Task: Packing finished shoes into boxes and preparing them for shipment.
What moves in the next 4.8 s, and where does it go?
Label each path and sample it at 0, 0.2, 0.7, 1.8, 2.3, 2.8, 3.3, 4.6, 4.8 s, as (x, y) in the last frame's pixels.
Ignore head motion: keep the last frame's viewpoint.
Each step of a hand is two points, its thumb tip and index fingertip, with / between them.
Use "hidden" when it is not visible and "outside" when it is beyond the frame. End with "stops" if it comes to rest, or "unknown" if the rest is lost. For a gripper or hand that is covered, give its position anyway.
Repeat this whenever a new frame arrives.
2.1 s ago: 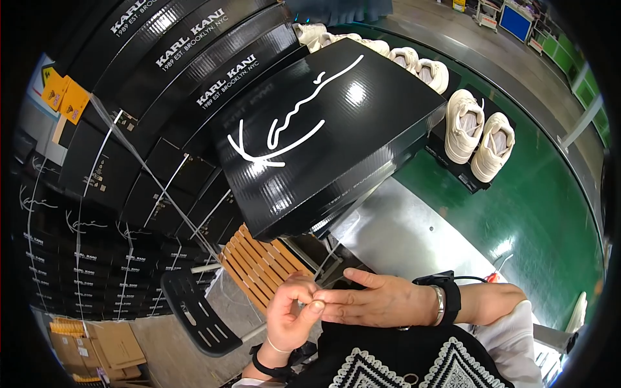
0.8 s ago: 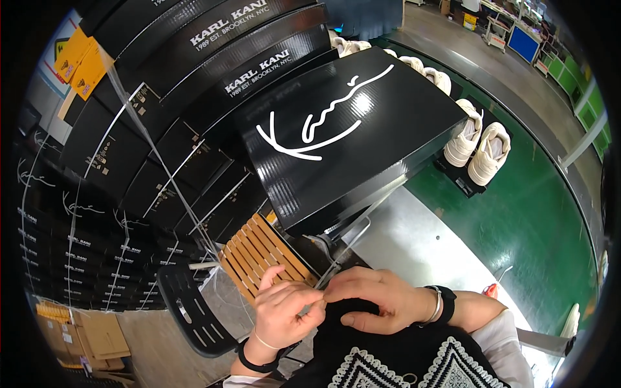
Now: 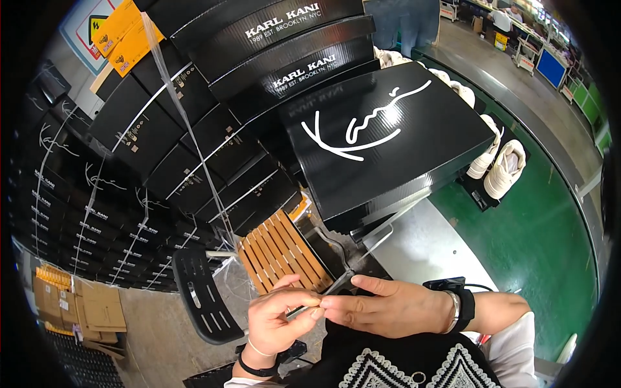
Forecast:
left hand: (319, 310)/(315, 301) (323, 312)/(319, 301) (326, 313)/(318, 310) (322, 301)/(326, 292) (318, 307)/(323, 297) (371, 304)/(367, 290) (386, 307)/(379, 307) (377, 285)/(377, 285) (378, 286)/(379, 284)
right hand: (362, 326)/(332, 314) (365, 323)/(334, 313) (365, 324)/(334, 317) (361, 327)/(334, 309) (357, 330)/(330, 314) (401, 301)/(402, 267) (403, 310)/(414, 265) (396, 298)/(399, 281) (397, 299)/(413, 283)

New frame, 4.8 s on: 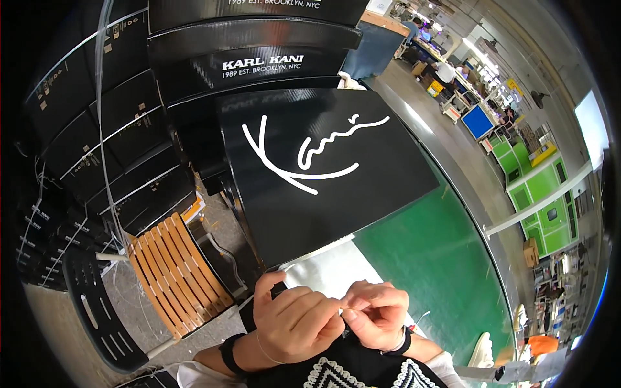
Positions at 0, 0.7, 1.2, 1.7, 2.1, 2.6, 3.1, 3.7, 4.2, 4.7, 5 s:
left hand: (326, 302)/(330, 301) (329, 322)/(330, 321) (314, 330)/(320, 332) (344, 326)/(345, 325) (349, 319)/(352, 315) (339, 316)/(346, 313) (342, 329)/(337, 316) (340, 324)/(329, 315) (341, 327)/(331, 318) stops
right hand: (344, 312)/(368, 297) (351, 327)/(362, 282) (336, 337)/(359, 318) (365, 333)/(373, 292) (366, 324)/(380, 283) (365, 324)/(385, 307) (356, 330)/(338, 331) (360, 327)/(338, 325) (354, 330)/(332, 330) (349, 330)/(328, 331) (347, 330)/(326, 331)

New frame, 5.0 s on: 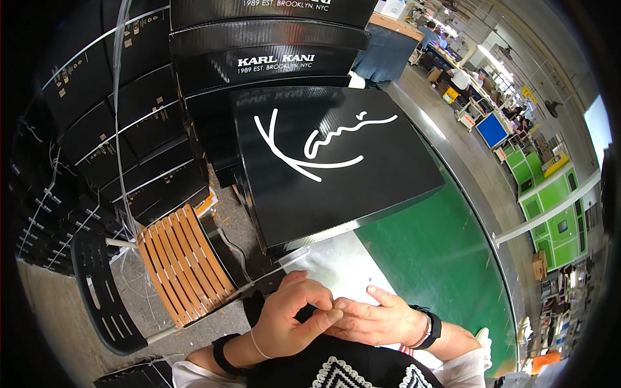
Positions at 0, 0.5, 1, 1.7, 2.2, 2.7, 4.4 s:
left hand: (337, 313)/(327, 308) (322, 306)/(332, 300) (325, 303)/(332, 298) (334, 301)/(338, 294) (356, 305)/(357, 293) (380, 287)/(379, 279) (360, 275)/(362, 272)
right hand: (344, 323)/(323, 322) (345, 325)/(321, 319) (347, 321)/(324, 316) (346, 324)/(322, 316) (392, 288)/(401, 246) (392, 293)/(406, 252) (409, 292)/(430, 248)

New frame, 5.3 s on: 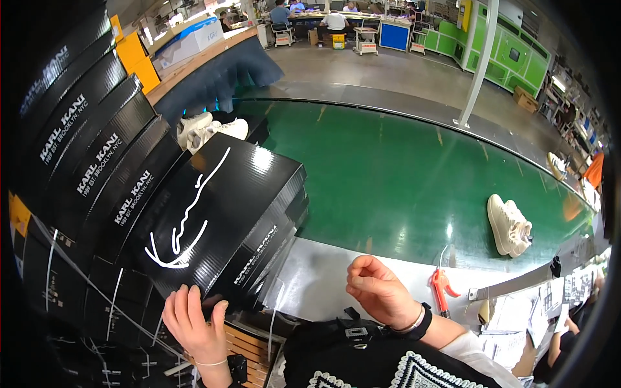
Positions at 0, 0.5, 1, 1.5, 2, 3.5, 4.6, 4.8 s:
black Karl Kani shoebox: (221, 221) (269, 197) (397, 212) (425, 213) (436, 221) (414, 217) (397, 210) (393, 208)
black and white barcode sticker: (529, 238) (529, 238) (529, 238) (529, 238) (515, 244) (485, 219) (456, 218) (449, 217)
left hand: (214, 307)/(190, 289) (196, 289)/(170, 283) (395, 190)/(396, 170) (435, 199)/(432, 168) (440, 194)/(444, 175) (449, 221)/(441, 221) (426, 207)/(426, 194) (413, 198)/(417, 182)
right hand: (356, 283)/(358, 268) (401, 272)/(400, 267) (471, 251)/(474, 247) (509, 250)/(510, 254) (513, 250)/(516, 257) (472, 218)/(472, 221) (442, 230)/(451, 214) (397, 255)/(417, 219)

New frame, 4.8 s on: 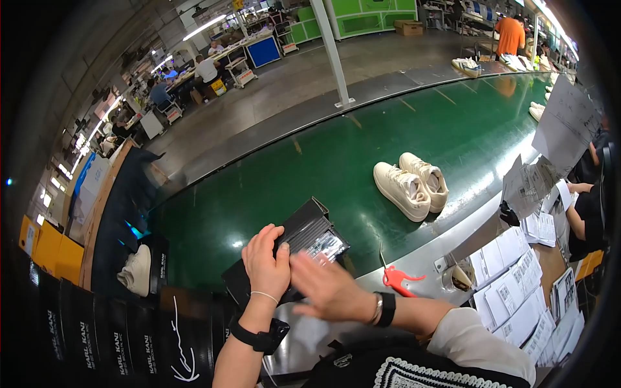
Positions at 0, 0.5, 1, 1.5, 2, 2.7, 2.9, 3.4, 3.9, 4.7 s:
black Karl Kani shoebox: (291, 252) (287, 262) (291, 209) (288, 220) stops
black Karl Kani shoebox: (196, 338) (196, 338) (196, 338) (196, 338) (196, 338) (196, 338) (173, 337) (196, 338) (240, 344) (202, 344)
pair of cream sneakers: (410, 186) (410, 186) (403, 187) (393, 193) (288, 195) (269, 218) stops
black and white barcode sticker: (327, 247) (316, 258) (328, 243) hidden hidden (309, 257) stops
left hand: (285, 247)/(280, 231) (288, 252)/(271, 233) (299, 245)/(296, 232) (295, 307)/(290, 295) (286, 317)/(279, 307) outside/(207, 380) outside/(212, 387) outside/(157, 387) (220, 358)/(190, 346) outside
right hand: (297, 309)/(295, 269) (359, 246)/(360, 217) (415, 210)/(410, 200) (400, 217)/(395, 213) (306, 222)/(301, 220) (353, 299)/(349, 293) (352, 315)/(346, 310) (361, 324)/(358, 319) (351, 310)/(348, 308) (312, 335)/(281, 312)

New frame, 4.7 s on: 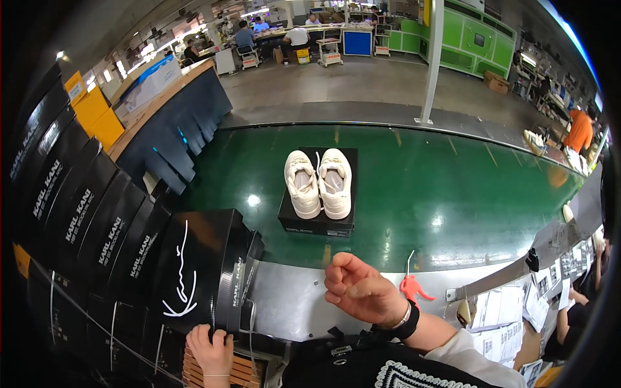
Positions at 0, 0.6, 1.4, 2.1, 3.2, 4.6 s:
left hand: (227, 338)/(220, 333) (272, 346)/(260, 329) (264, 355)/(253, 353) (270, 356)/(261, 353) (289, 351)/(288, 343) (316, 356)/(315, 347)
right hand: (349, 295)/(333, 259) (309, 349)/(277, 345) (309, 358)/(273, 356) (310, 358)/(276, 358) (328, 356)/(297, 352) (348, 360)/(322, 355)

